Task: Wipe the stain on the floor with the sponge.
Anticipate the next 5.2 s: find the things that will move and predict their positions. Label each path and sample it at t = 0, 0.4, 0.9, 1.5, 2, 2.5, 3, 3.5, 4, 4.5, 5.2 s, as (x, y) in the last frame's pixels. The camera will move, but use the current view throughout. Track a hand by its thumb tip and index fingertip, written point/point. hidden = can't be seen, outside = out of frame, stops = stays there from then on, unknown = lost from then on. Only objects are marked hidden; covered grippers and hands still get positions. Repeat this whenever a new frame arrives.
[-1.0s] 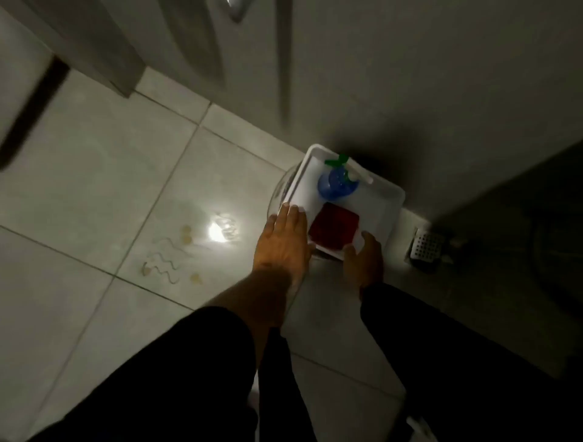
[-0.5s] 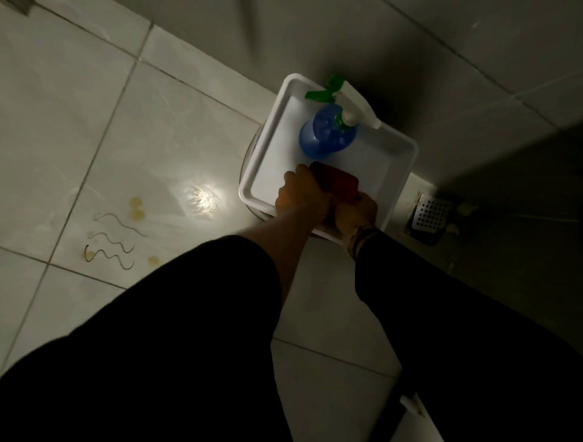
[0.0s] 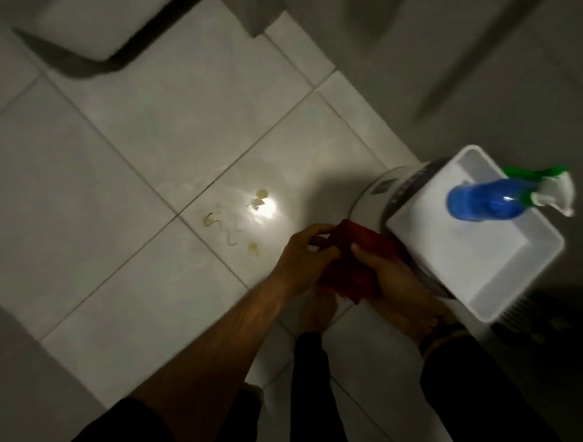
red sponge: (355, 259) (226, 190) (192, 204) (228, 256) (261, 206) (229, 203) (226, 233) (188, 225) (185, 215) (206, 207) (271, 271)
left hand: (340, 247)/(338, 228) (194, 251)/(174, 248) (183, 263)/(168, 249) stops
right hand: (350, 244)/(337, 241) (230, 197)/(231, 176) (193, 222)/(183, 198) (227, 253)/(226, 236) (256, 212)/(268, 193) (234, 218)/(231, 196) (231, 240)/(217, 221) (198, 242)/(188, 224) (190, 222)/(178, 206) (212, 223)/(206, 202) (272, 276)/(269, 255)

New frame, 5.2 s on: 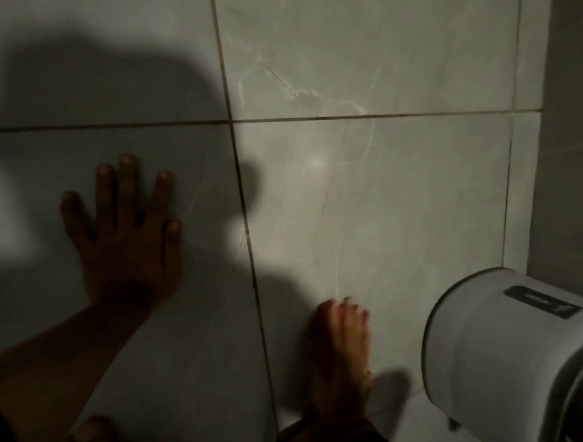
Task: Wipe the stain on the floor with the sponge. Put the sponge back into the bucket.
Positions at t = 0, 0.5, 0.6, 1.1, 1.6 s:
red sponge: (337, 335) (258, 181) (239, 292) outside outside
left hand: (167, 222)/(151, 172) (169, 222)/(154, 172) (171, 225)/(153, 173) outside/(470, 420) outside
right hand: (315, 331)/(328, 295) (235, 209)/(242, 173) (220, 303)/(216, 269) outside outside

